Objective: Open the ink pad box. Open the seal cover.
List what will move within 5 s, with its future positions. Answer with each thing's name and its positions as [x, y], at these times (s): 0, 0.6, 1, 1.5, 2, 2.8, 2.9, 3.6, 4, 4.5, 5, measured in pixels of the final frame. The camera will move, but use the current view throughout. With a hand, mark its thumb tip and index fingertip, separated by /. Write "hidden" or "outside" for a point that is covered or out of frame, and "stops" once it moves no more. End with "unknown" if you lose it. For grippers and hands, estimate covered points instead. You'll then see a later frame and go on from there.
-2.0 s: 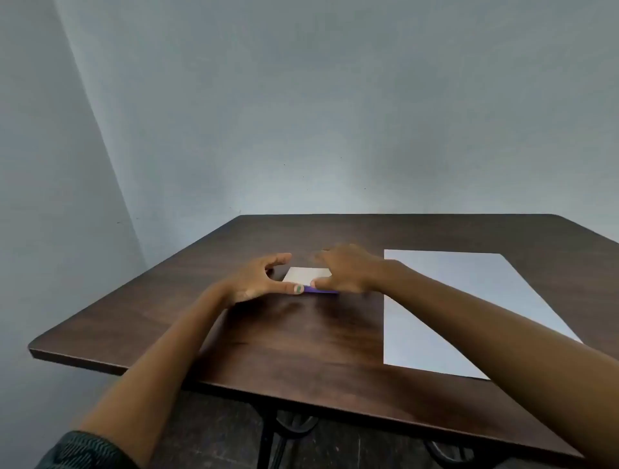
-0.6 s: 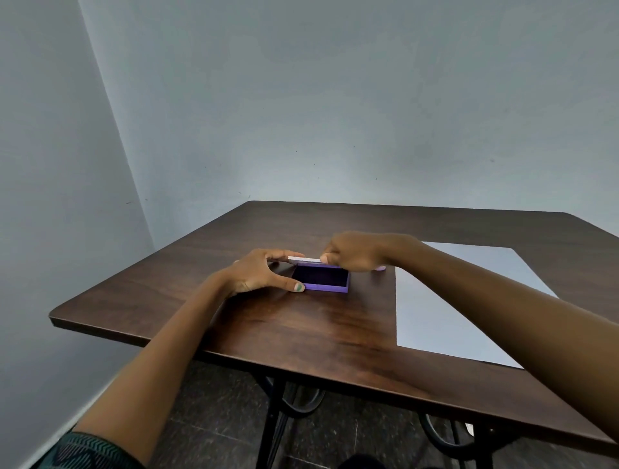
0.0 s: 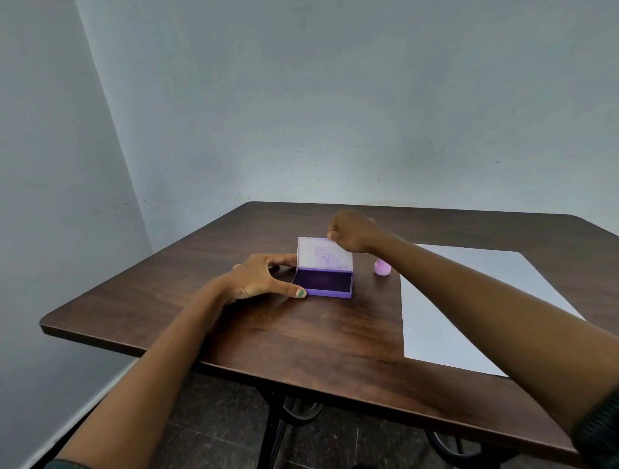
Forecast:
white ink pad lid: [324, 253] [328, 264] [320, 266] stops
pink seal stamp: [382, 265] [382, 265] [382, 265] [385, 263] [387, 247] [417, 229] [417, 230] [407, 226] [422, 224] [436, 220] [431, 225]
pink stamp cap with yellow sticker: [382, 273] [382, 273] [382, 273] [382, 271] [378, 254] [402, 227] [402, 228] [394, 225] [386, 236] [389, 278] [394, 285]
left hand: [310, 293]/[311, 261] [309, 292]/[309, 260] [311, 292]/[310, 260] [341, 265]/[335, 241] [362, 254]/[355, 241] [416, 232]/[404, 212] [417, 232]/[405, 214] [400, 226]/[393, 216] [397, 238]/[392, 235] [393, 275]/[386, 271] [402, 279]/[392, 270]
right hand: [337, 231]/[344, 238] [346, 240]/[344, 246] [341, 232]/[346, 236] [379, 254]/[384, 254] [379, 252]/[380, 250] [411, 230]/[404, 229] [412, 231]/[405, 230] [403, 224]/[398, 222] [421, 224]/[416, 225] [434, 224]/[428, 220] [434, 234]/[423, 225]

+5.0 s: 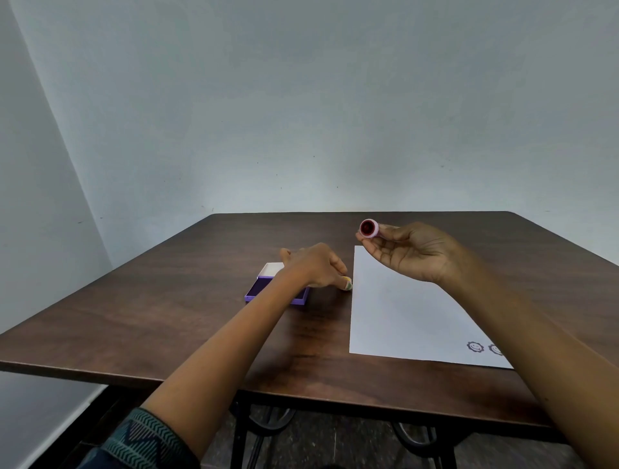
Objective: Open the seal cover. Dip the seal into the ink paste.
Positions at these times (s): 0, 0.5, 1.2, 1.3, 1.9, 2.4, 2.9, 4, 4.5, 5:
pink seal stamp: [369, 228] [369, 230] [305, 263] [298, 273] [297, 286] [296, 286] [297, 286] [305, 275] [341, 241] [466, 264]
left hand: [353, 280]/[346, 273] [355, 271]/[345, 266] [264, 307]/[260, 278] [265, 307]/[262, 282] [261, 305]/[262, 276] [263, 306]/[262, 277] [265, 304]/[263, 275] [265, 302]/[262, 276] [261, 279]/[249, 257] [422, 309]/[412, 279]
right hand: [376, 236]/[365, 228] [376, 239]/[365, 228] [297, 262]/[303, 260] [290, 270]/[298, 268] [290, 287]/[297, 285] [285, 286]/[298, 285] [285, 286]/[300, 282] [297, 267]/[303, 273] [344, 239]/[339, 240] [472, 260]/[470, 259]

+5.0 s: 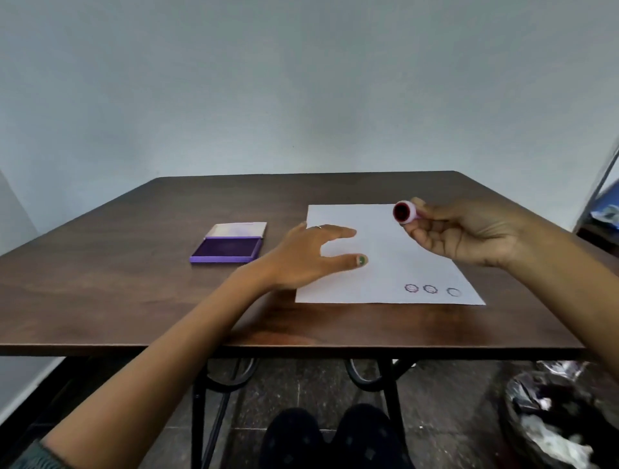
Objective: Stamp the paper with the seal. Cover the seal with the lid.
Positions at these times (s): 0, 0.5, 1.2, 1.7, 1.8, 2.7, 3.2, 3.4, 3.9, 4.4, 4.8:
pink seal stamp: [406, 212] [397, 256] [395, 275] [392, 277] [393, 278] [397, 275] [408, 254] [413, 249] [407, 208] [389, 203] [395, 206]
left hand: [364, 256]/[358, 231] [369, 280]/[363, 242] [369, 280]/[361, 243] [368, 279]/[361, 242] [368, 279]/[360, 242] [368, 279]/[361, 243] [366, 276]/[359, 240] [365, 269]/[360, 240] [304, 216]/[303, 210] [298, 232]/[293, 220] [299, 230]/[300, 225]
right hand: [411, 207]/[409, 206] [394, 257]/[389, 245] [386, 277]/[380, 263] [384, 280]/[379, 264] [384, 281]/[378, 265] [390, 277]/[387, 264] [411, 245]/[410, 246] [419, 238]/[416, 241] [418, 208]/[407, 201] [393, 200]/[384, 197] [399, 201]/[395, 202]

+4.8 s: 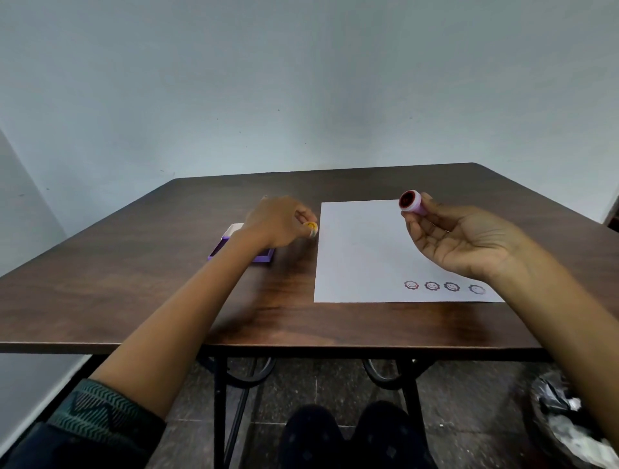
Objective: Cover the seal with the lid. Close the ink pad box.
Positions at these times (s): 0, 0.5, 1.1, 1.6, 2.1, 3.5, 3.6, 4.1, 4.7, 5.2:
white ink pad lid: [234, 229] [234, 229] [234, 229] [234, 229] [234, 229] [234, 229] [234, 229] [234, 229] [234, 229] [224, 219]
pink seal stamp: [413, 202] [376, 200] [337, 208] [334, 211] [332, 216] [293, 199] [292, 203] [293, 216] [286, 218] [286, 218]
pink stamp cap with yellow sticker: [311, 228] [341, 199] [328, 207] [328, 209] [327, 214] [297, 209] [296, 214] [302, 226] stops
left hand: [314, 229]/[315, 224] [338, 209]/[342, 190] [324, 214]/[326, 192] [332, 214]/[329, 192] [331, 221]/[328, 200] [289, 224]/[278, 184] [272, 225]/[265, 193] [247, 221]/[248, 207] [234, 209]/[234, 200] [232, 219]/[235, 224]
right hand: [417, 197]/[414, 198] [384, 199]/[381, 198] [348, 207]/[342, 207] [345, 208]/[340, 207] [341, 213]/[336, 209] [297, 201]/[307, 191] [296, 209]/[303, 200] [304, 224]/[302, 215] [282, 200]/[287, 193] [275, 213]/[278, 210]

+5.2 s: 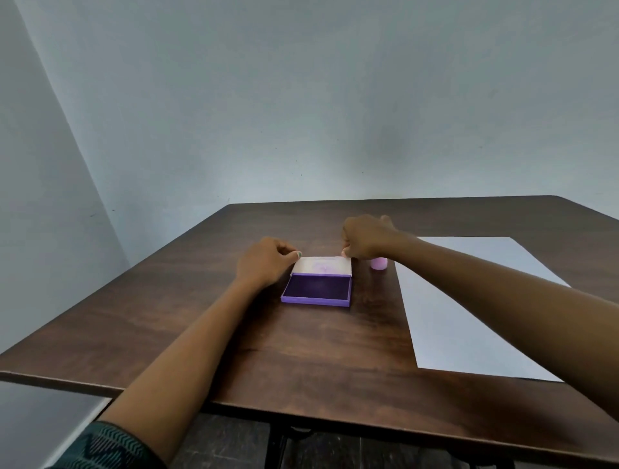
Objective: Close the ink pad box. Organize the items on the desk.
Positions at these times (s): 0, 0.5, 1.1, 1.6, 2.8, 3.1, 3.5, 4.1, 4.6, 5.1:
white ink pad lid: [322, 265] [321, 264] [324, 253] [315, 271] [320, 290] [321, 291] [317, 292] [325, 292] [322, 281] [321, 279]
left hand: [300, 253]/[301, 258] [296, 249]/[294, 255] [295, 237]/[299, 235] [288, 269]/[292, 269] [296, 310]/[301, 276] [298, 308]/[302, 279] [305, 313]/[303, 277] [303, 303]/[308, 279] [297, 289]/[303, 273] [302, 283]/[307, 261]
right hand: [345, 249]/[348, 246] [346, 240]/[341, 242] [348, 231]/[340, 235] [342, 264]/[334, 269] [332, 312]/[320, 274] [332, 314]/[322, 275] [331, 306]/[332, 280] [355, 299]/[350, 297] [364, 285]/[353, 293] [347, 291]/[344, 273]

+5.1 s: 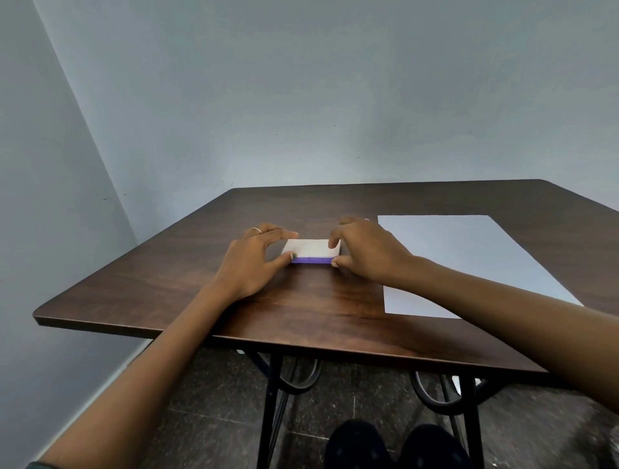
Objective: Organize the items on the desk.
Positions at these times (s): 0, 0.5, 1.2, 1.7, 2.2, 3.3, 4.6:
left hand: [293, 250]/[299, 232] [403, 240]/[401, 232] [414, 267]/[402, 251] [396, 254]/[403, 251] [405, 262]/[408, 236] [327, 254]/[316, 220] [323, 243]/[320, 217]
right hand: [332, 256]/[330, 242] [452, 231]/[444, 218] [500, 274]/[487, 247] [492, 253]/[477, 229] [478, 254]/[459, 233] [394, 209]/[395, 208] [346, 226]/[348, 226]

